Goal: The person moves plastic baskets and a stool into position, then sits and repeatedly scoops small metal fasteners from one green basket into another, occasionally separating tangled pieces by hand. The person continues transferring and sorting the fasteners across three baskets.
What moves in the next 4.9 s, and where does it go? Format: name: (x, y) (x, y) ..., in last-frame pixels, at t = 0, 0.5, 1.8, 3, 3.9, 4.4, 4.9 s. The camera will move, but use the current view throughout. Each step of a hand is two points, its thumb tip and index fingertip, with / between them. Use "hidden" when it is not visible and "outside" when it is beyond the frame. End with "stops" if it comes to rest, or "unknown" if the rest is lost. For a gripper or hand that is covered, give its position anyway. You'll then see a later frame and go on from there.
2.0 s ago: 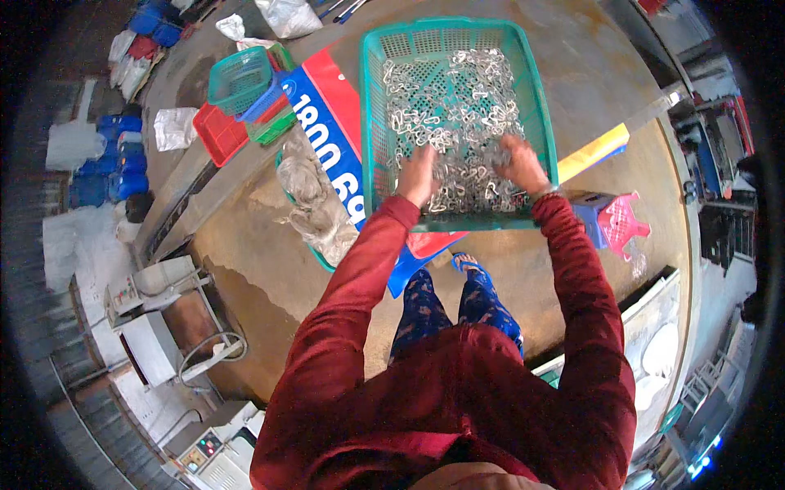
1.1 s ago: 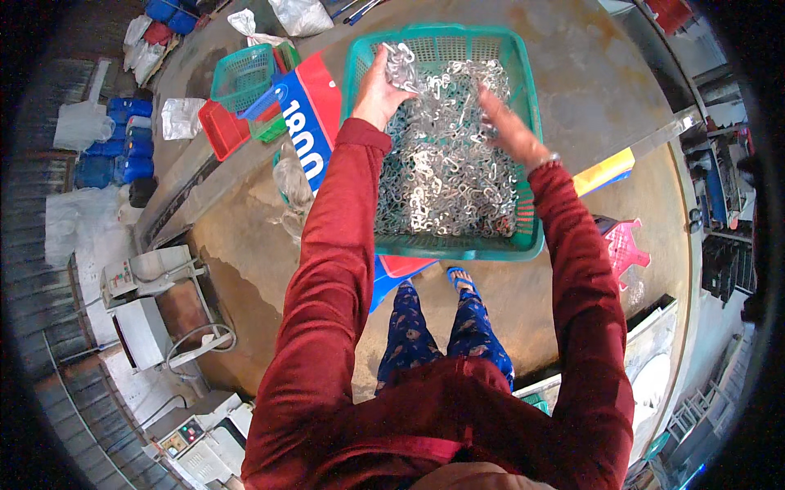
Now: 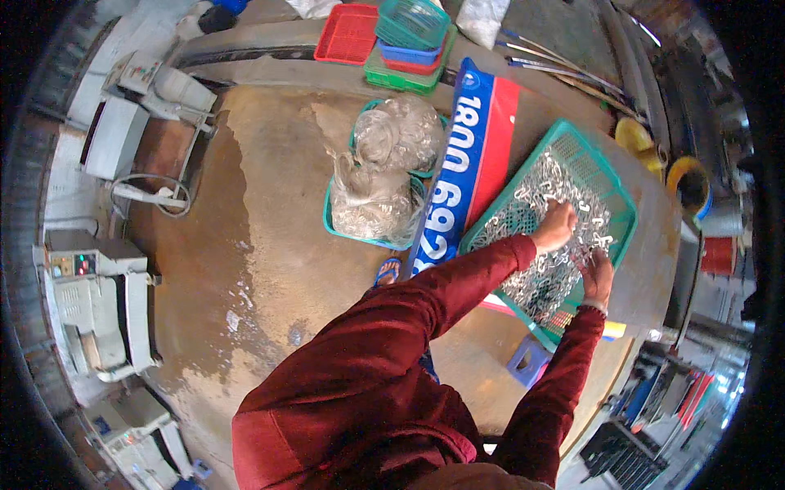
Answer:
green plastic basket with diamond-pattern base: hidden hidden hidden hidden hidden (336, 21) (290, 5)
red plastic basket stack: (347, 33) (347, 33) (347, 33) (347, 33) (347, 33) (353, 25) (328, 5)
left hand: (575, 220)/(572, 214) (530, 256)/(534, 251) (173, 253)/(173, 250) (261, 26)/(261, 23) (322, 48)/(323, 45) (328, 27)/(332, 28) (276, 4)/(276, 6)
right hand: (593, 251)/(594, 240) (599, 242)/(593, 231) (299, 211)/(305, 205) (352, 76)/(359, 84) (324, 30)/(340, 32) (330, 23)/(336, 26) outside

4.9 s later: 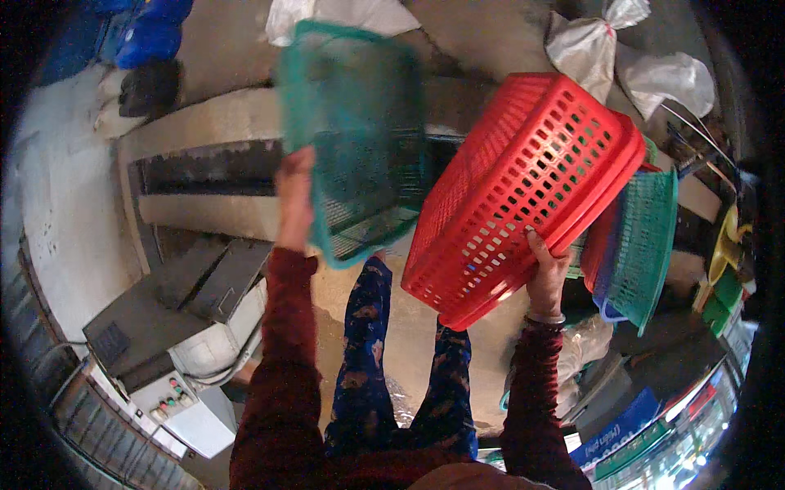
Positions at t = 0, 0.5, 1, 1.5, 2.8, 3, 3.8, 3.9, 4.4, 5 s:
green plastic basket with diamond-pattern base: (356, 141) (204, 246) (206, 201) (475, 479) outside outside outside outside (560, 487) (575, 458)
red plastic basket stack: (521, 196) (504, 186) (514, 197) (514, 197) (514, 197) (514, 197) (514, 197) hidden hidden hidden
left hand: (308, 154)/(309, 152) (180, 308)/(178, 303) (103, 246)/(113, 235) outside outside outside outside outside outside/(567, 485) (594, 457)/(596, 455)
right hand: (532, 233)/(536, 217) (452, 181)/(474, 179) (452, 281)/(449, 275) (438, 438)/(442, 434) outside outside outside outside (552, 489)/(550, 488) (534, 475)/(531, 472)

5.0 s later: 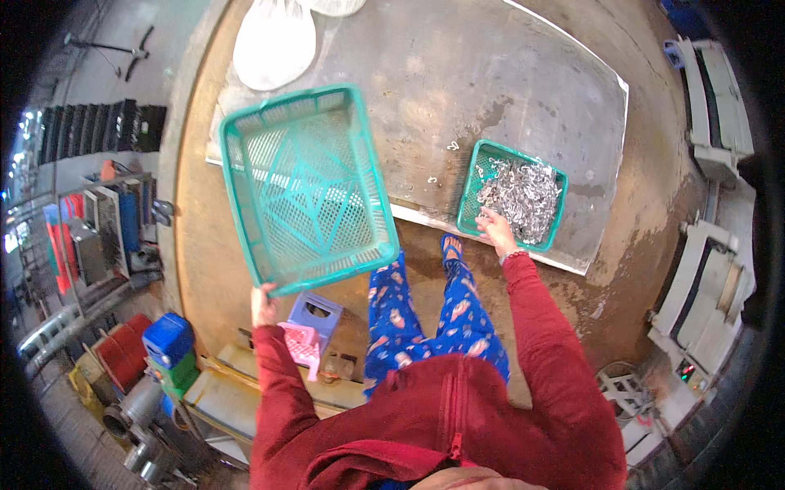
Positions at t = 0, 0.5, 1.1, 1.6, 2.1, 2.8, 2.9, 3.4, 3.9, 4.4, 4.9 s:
green plastic basket with diamond-pattern base: (309, 190) (365, 157) (381, 152) stops
small pink plastic stool: (300, 347) (300, 347) (300, 347) (300, 347) (300, 347) (300, 347) (300, 347) (300, 347) (301, 338) (289, 371) (353, 374)
left hand: (273, 284)/(268, 278) (301, 201)/(299, 197) (439, 184)/(440, 177) (430, 190)/(435, 179) (377, 180)/(367, 166) (449, 198)/(441, 192) (427, 212)/(426, 212) (326, 342)/(329, 348) (325, 318)/(329, 320) (304, 393)/(304, 379) (385, 402)/(381, 396)
right hand: (477, 218)/(479, 208) (453, 163)/(460, 152) (458, 152)/(462, 147) (459, 155)/(461, 150) (460, 155)/(460, 152) (431, 152)/(427, 138) (433, 163)/(425, 151) (438, 245)/(432, 242) (381, 354)/(381, 350) (295, 326)/(309, 315) (324, 370)/(324, 362)

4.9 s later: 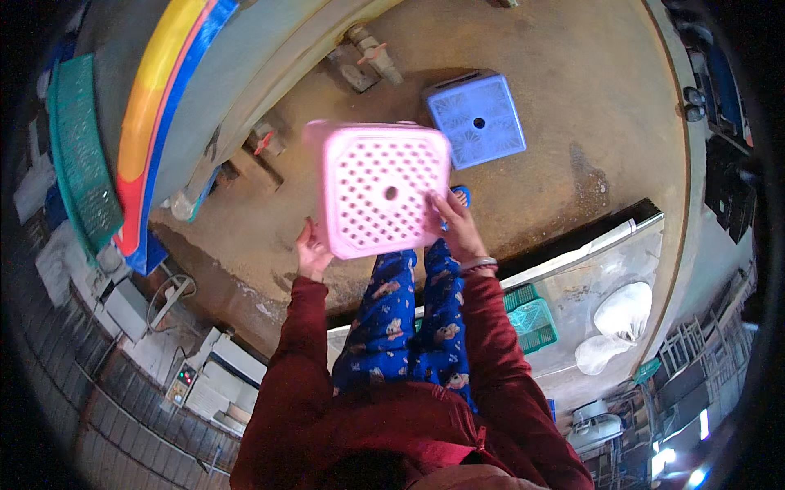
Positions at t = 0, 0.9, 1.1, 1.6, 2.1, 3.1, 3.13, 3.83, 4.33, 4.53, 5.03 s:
green plastic basket of metal hooks: (81, 159) (81, 159) (81, 159) (81, 159) (81, 159) (81, 159) (81, 159) (81, 159) (83, 174) (84, 216) (148, 356)
small pink plastic stool: (383, 189) (335, 149) stops
blue plastic stool: (476, 119) (472, 122) (492, 126) (502, 333) (279, 363) (264, 305) (269, 309) (316, 372) (447, 381) (475, 350) (486, 319)
left hand: (308, 219)/(321, 216) (346, 179)/(345, 180) (358, 178)/(355, 173) (347, 314)/(367, 298) (334, 337)/(338, 316) (377, 348)/(384, 337) (376, 346)/(383, 337) (311, 386)/(321, 388) (417, 385)/(439, 387) (444, 367)/(463, 360) (467, 347)/(480, 337)
right hand: (440, 200)/(443, 187) (475, 120)/(477, 133) (503, 142)/(506, 157) (478, 355)/(470, 354) (279, 368)/(270, 366) (278, 333)/(265, 323) (284, 338)/(271, 328) (174, 295)/(158, 282) (105, 142)/(107, 124) (97, 178)/(101, 162) (138, 317)/(138, 303)

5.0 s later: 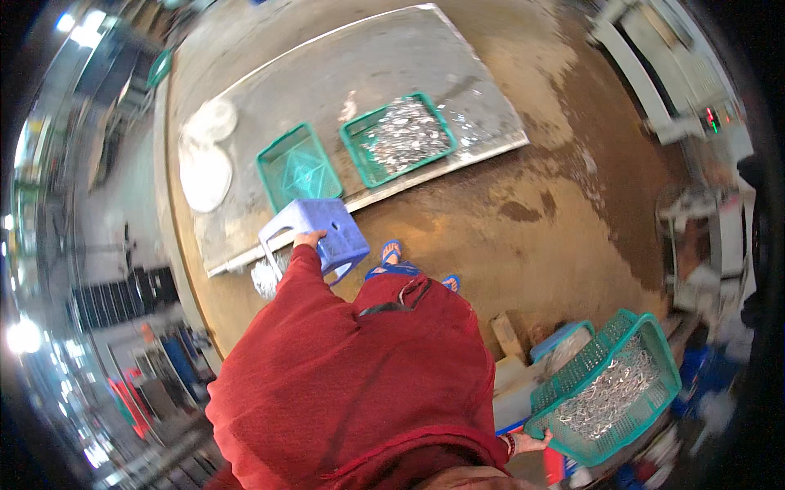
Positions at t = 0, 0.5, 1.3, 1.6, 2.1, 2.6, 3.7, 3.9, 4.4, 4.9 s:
green plastic basket of metal hooks: (606, 390) (514, 99) (244, 161) (236, 198) (225, 219) (243, 214) stops
blue plastic stool: (315, 240) (291, 321) (371, 335) (376, 346) (376, 347) (364, 353) (353, 348) (344, 341) (336, 285) (375, 244)
left hand: (324, 229)/(315, 231) (304, 306)/(297, 318) (370, 316)/(373, 333) (368, 322)/(374, 341) (359, 333)/(365, 350) (346, 339)/(352, 351) (379, 339)/(366, 347) (376, 341)/(364, 343) (353, 286)/(342, 286) (353, 243)/(345, 242)
right hand: (547, 426)/(549, 422) (552, 208)/(549, 198) (303, 124)/(308, 125) (278, 159)/(280, 159) (254, 203)/(256, 198) (272, 214)/(275, 212) (381, 255)/(387, 259) (383, 249)/(397, 258) (381, 250)/(392, 262) (388, 135)/(387, 134)

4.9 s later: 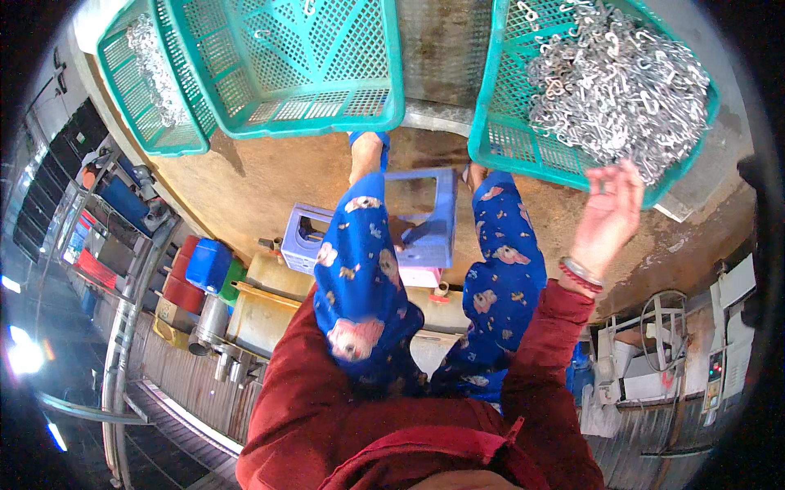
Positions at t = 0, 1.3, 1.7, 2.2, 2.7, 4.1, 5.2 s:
blue plastic stool: (415, 220) (433, 183) stops
tangled bunch of silver metal hooks: hidden hidden hidden hidden (628, 145) (160, 62) (179, 29)
left hand: (377, 176)/(364, 161) (382, 70)/(376, 58) (314, 163)/(314, 153) (137, 266)/(117, 257) (602, 146)/(624, 111) (149, 76)/(151, 49) (178, 38)/(172, 10)

